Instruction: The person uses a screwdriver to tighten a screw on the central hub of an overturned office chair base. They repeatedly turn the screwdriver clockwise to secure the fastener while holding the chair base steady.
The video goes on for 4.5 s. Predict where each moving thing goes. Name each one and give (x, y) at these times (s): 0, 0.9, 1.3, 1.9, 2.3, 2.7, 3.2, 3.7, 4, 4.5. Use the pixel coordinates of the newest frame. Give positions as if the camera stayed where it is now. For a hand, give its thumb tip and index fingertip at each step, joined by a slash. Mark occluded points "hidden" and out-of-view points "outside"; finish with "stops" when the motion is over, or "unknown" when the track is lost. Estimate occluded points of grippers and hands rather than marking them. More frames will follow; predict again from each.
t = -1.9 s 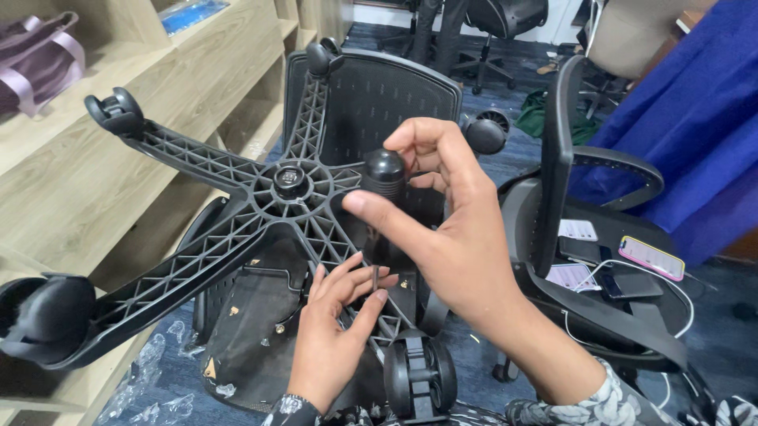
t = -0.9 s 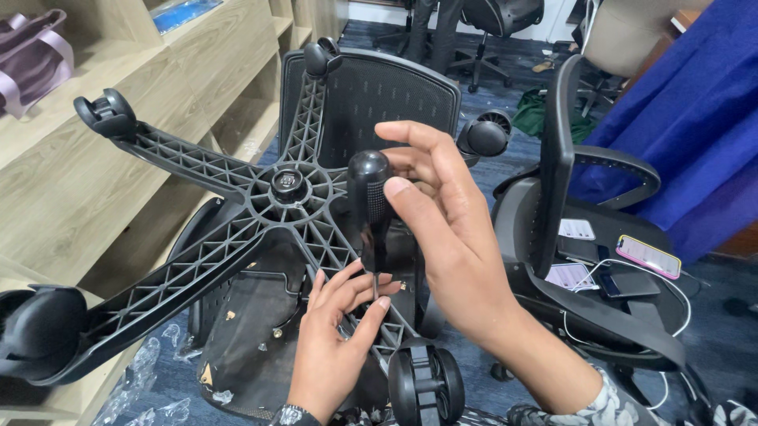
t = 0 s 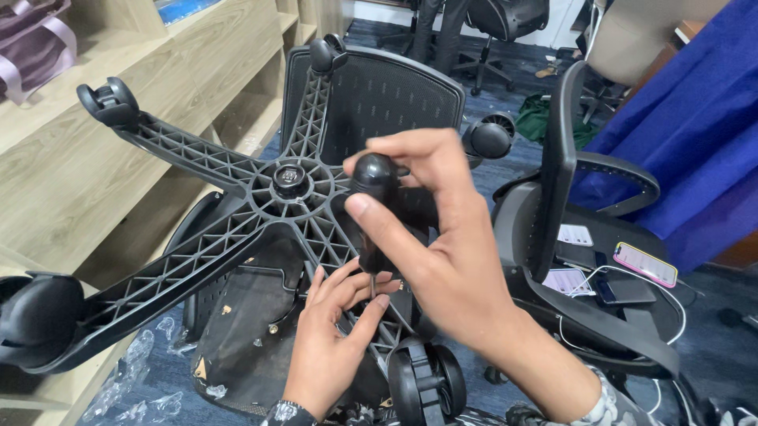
black-handled screwdriver: (373, 207) (389, 211) (387, 212) (389, 207) (388, 203) (390, 207) (371, 208) (401, 216) (404, 210) (387, 217)
left hand: (384, 302)/(387, 285) (383, 301)/(384, 280) (383, 300)/(382, 281) (382, 299)/(386, 281) (383, 300)/(386, 280) (385, 303)/(381, 300) (381, 298)/(394, 292) (390, 296)/(382, 286) (379, 300)/(393, 291) (388, 294)/(375, 289)
right hand: (360, 202)/(376, 150) (367, 190)/(402, 149) (363, 208)/(399, 145) (381, 204)/(384, 122) (360, 194)/(390, 132) (360, 196)/(385, 151) (388, 193)/(370, 148) (354, 211)/(370, 145) (367, 204)/(383, 141) (354, 225)/(371, 172)

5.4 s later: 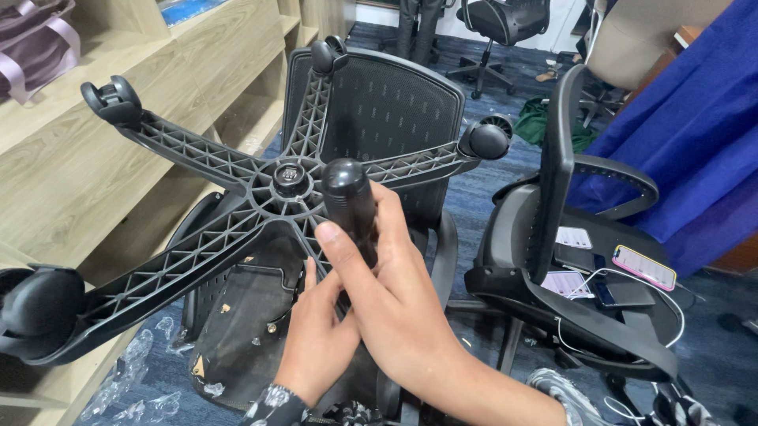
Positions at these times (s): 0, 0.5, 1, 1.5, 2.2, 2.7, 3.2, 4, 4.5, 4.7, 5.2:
black-handled screwdriver: (353, 215) (355, 221) (356, 218) (360, 222) (360, 223) (362, 224) (355, 229) stops
left hand: (363, 300)/(368, 276) (361, 299)/(367, 279) (358, 298)/(372, 281) (365, 293)/(362, 279) (360, 295)/(368, 286) (364, 298)/(366, 264) (361, 300)/(360, 273) (365, 295)/(364, 258) (355, 290)/(367, 283) (357, 290)/(358, 275) (354, 298)/(368, 275)
right hand: (329, 228)/(335, 184) (331, 240)/(336, 215) (332, 240)/(337, 219) (330, 240)/(337, 218) (332, 240)/(341, 225) (330, 240)/(339, 220) (324, 247)/(333, 217) (321, 249)/(333, 229) (326, 248)/(332, 224) stops

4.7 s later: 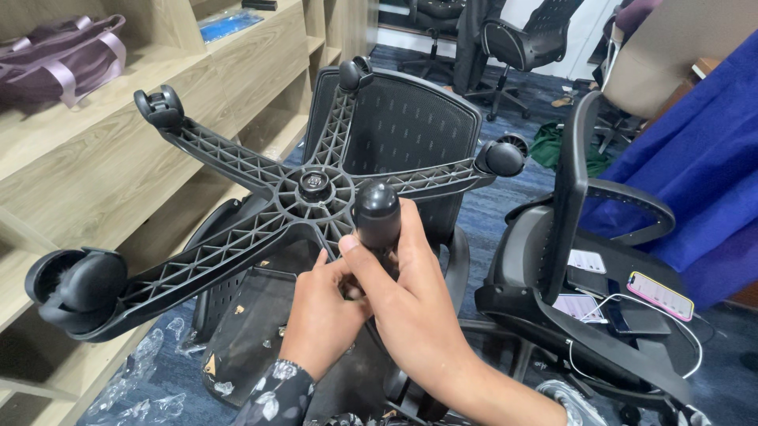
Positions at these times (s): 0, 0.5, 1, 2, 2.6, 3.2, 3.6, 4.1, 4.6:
black-handled screwdriver: (378, 232) (376, 234) (382, 229) (387, 239) (392, 238) (398, 221) (396, 217) (384, 216) (384, 218)
left hand: (372, 292)/(374, 277) (369, 299)/(383, 278) (370, 299)/(371, 281) (381, 294)/(372, 246) (373, 296)/(385, 284) (384, 294)/(389, 264) (378, 295)/(391, 275) (385, 294)/(381, 251) (376, 300)/(396, 278)
right hand: (349, 243)/(359, 223) (349, 243)/(359, 222) (357, 242)/(363, 218) (362, 247)/(372, 230) (367, 250)/(378, 234) (370, 230)/(383, 216) (367, 223)/(381, 210) (354, 221)/(370, 197) (359, 222)/(375, 197)

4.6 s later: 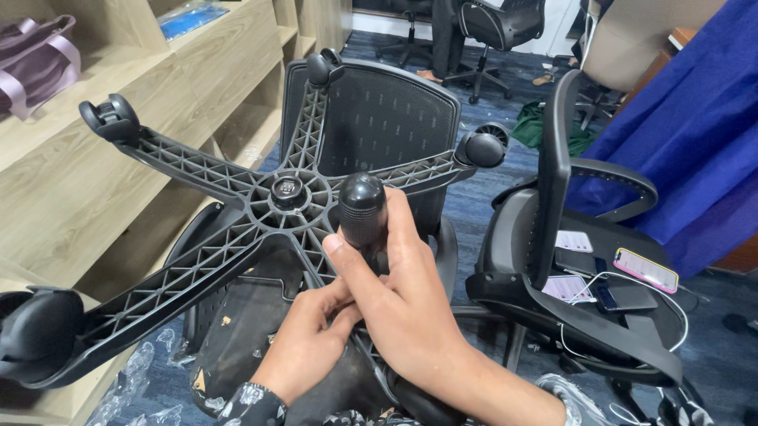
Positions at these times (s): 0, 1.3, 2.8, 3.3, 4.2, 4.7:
black-handled screwdriver: (362, 227) (381, 225) (373, 227) (351, 235) (364, 235) (364, 224)
left hand: (362, 310)/(381, 285) (375, 307)/(377, 291) (366, 309)/(382, 288) (368, 318)/(369, 279) (364, 316)/(373, 290) (364, 312)/(371, 296)
right hand: (332, 240)/(348, 210) (345, 232)/(364, 215) (351, 239)/(368, 206) (329, 253)/(341, 210) (333, 251)/(358, 206) (335, 252)/(354, 212)

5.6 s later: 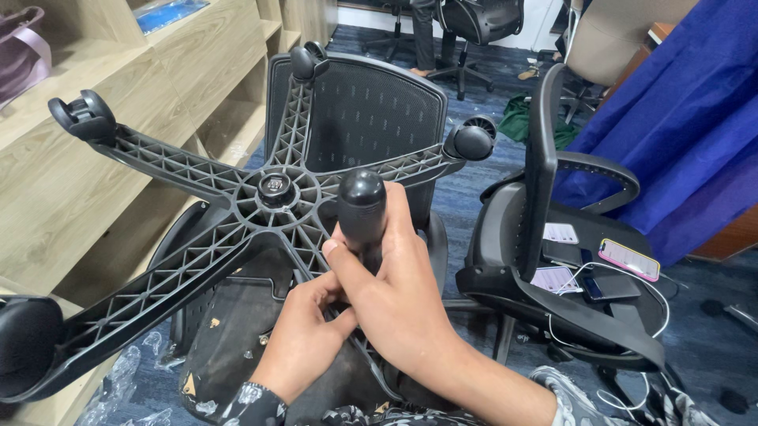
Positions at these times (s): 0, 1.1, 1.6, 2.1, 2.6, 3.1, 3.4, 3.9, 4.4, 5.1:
black-handled screwdriver: (361, 225) (349, 228) (345, 215) (361, 211) (369, 210) (355, 215) (360, 212) (380, 225) (379, 220) (377, 227)
left hand: (365, 311)/(373, 287) (357, 308)/(360, 287) (362, 308)/(373, 285) (362, 305)/(372, 284) (366, 303)/(378, 287) (368, 302)/(363, 268) (366, 310)/(381, 290) (370, 312)/(373, 297) stops
right hand: (330, 242)/(352, 208) (323, 252)/(342, 201) (326, 244)/(342, 199) (329, 241)/(349, 201) (335, 237)/(356, 213) (331, 245)/(351, 198) (337, 234)/(356, 192) (342, 236)/(364, 210) (343, 231)/(366, 206) (336, 237)/(366, 195)

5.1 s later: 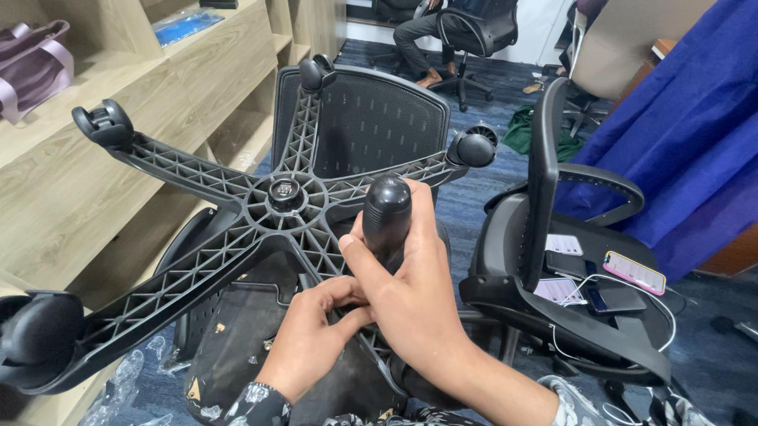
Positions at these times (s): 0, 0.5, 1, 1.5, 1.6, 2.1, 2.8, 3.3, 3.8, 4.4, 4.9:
black-handled screwdriver: (385, 231) (383, 233) (367, 228) (383, 228) (382, 240) (379, 242) (377, 244) (379, 239) (375, 220) (380, 231) (383, 228)
left hand: (376, 315)/(379, 300) (375, 315)/(376, 279) (370, 311)/(371, 288) (371, 312)/(377, 296) (370, 317)/(370, 306) (377, 317)/(382, 295) (367, 318)/(375, 296) (371, 311)/(368, 300) (373, 314)/(382, 304) (378, 317)/(369, 304) (367, 311)/(374, 291)
right hand: (347, 239)/(376, 199) (345, 242)/(374, 196) (340, 247)/(369, 194) (342, 244)/(372, 213) (344, 248)/(373, 207) (341, 250)/(370, 206) (339, 252)/(366, 203) (340, 244)/(365, 198) (345, 231)/(368, 198) (345, 241)/(368, 210) (343, 240)/(371, 214)

